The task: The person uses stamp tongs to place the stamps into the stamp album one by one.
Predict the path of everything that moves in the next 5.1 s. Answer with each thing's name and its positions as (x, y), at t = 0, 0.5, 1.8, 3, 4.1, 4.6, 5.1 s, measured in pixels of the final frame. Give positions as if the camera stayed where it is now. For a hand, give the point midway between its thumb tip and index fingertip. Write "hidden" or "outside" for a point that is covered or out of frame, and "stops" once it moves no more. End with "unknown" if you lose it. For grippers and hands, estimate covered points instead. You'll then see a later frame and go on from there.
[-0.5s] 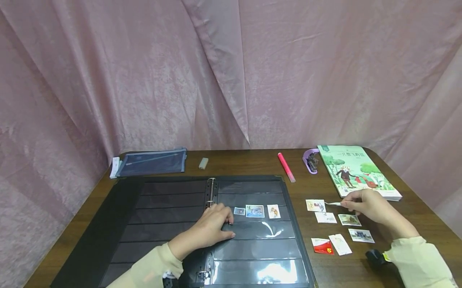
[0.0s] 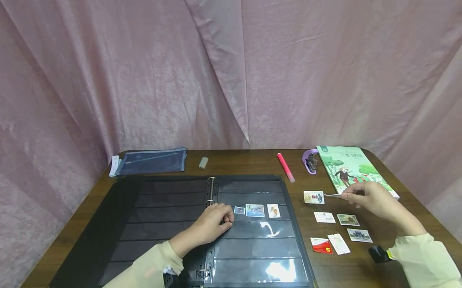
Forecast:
metal stamp tongs: (339, 195) (317, 192) (268, 207) (267, 218) (292, 205) (318, 207) (341, 212)
cream stamp with colorful figures: (314, 197) (292, 196) (244, 214) (244, 228) stops
right hand: (339, 197) (317, 192) (267, 207) (266, 216) (293, 205) (319, 207) (340, 213)

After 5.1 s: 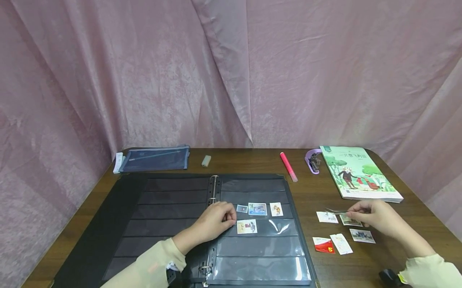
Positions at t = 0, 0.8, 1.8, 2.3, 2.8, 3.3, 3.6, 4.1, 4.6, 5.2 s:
metal stamp tongs: (344, 212) (351, 217) (351, 216) (350, 217) (354, 218) (347, 217) (344, 217) (340, 219) stops
white stamp with faint pink design: (327, 217) (327, 217) (327, 217) (325, 218) (325, 218) (321, 218) (318, 218) (312, 219) stops
right hand: (343, 213) (350, 217) (350, 218) (350, 217) (354, 218) (349, 218) (346, 217) (342, 219) (335, 218) (337, 219)

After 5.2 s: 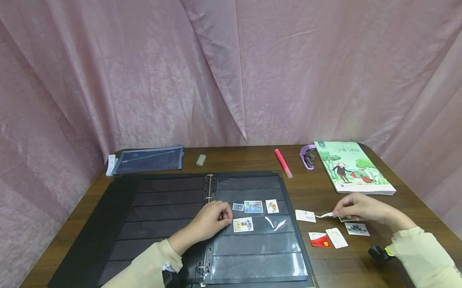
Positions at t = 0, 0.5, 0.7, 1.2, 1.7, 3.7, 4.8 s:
metal stamp tongs: (331, 214) (327, 214) (324, 214) (329, 207) (323, 196) (305, 206) (306, 206)
white stamp with faint pink design: (305, 216) (303, 216) (304, 216) (307, 210) (301, 200) (280, 211) (280, 210)
right hand: (332, 214) (326, 214) (324, 214) (330, 207) (324, 196) (305, 206) (306, 206)

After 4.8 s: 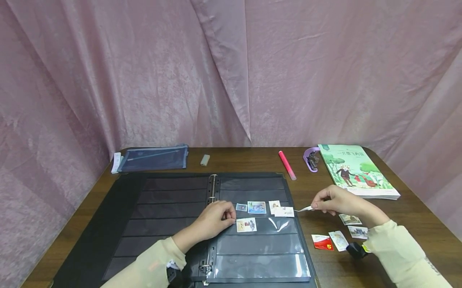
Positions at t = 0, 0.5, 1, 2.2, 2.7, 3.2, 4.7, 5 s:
metal stamp tongs: (310, 208) (309, 203) (297, 202) (292, 212) (296, 206) (286, 211) (330, 220) (348, 221)
white stamp with faint pink design: (284, 211) (284, 207) (274, 207) (270, 220) stops
left hand: (232, 220) (232, 219) (232, 220) (232, 220) (232, 220) (232, 220) (235, 238) (234, 243)
right hand: (310, 207) (308, 203) (297, 201) (291, 210) (295, 205) (285, 210) (330, 218) (349, 220)

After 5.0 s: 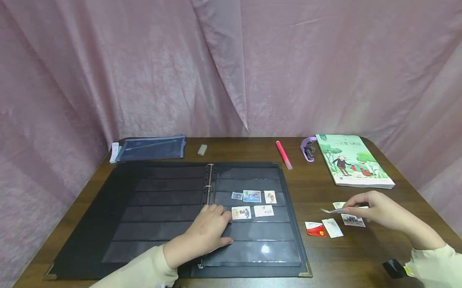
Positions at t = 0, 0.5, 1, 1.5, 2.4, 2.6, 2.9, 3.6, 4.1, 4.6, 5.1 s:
metal stamp tongs: (341, 210) (371, 208) (368, 207) (367, 206) (366, 199) (364, 194) (356, 191) (314, 196) (288, 204) (269, 206) (265, 209)
stamp with green-brown landscape: (341, 206) (341, 206) (341, 206) (343, 206) (340, 200) (337, 195) (327, 193) (288, 201) (264, 212) (246, 215) (242, 218)
right hand: (341, 209) (372, 208) (371, 205) (369, 205) (368, 200) (367, 196) (357, 193) (315, 197) (288, 203) (270, 205) (265, 208)

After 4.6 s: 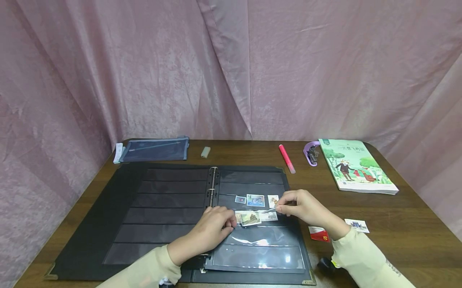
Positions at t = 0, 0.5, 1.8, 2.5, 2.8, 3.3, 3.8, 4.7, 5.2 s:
metal stamp tongs: (273, 210) (269, 213) (271, 223) (285, 212) (305, 210) (335, 220) (347, 231) (341, 229) (342, 228)
stamp with green-brown landscape: (250, 218) (246, 222) (248, 233) stops
right hand: (274, 209) (268, 212) (270, 222) (285, 212) (305, 210) (335, 219) (349, 231) (341, 230) (343, 228)

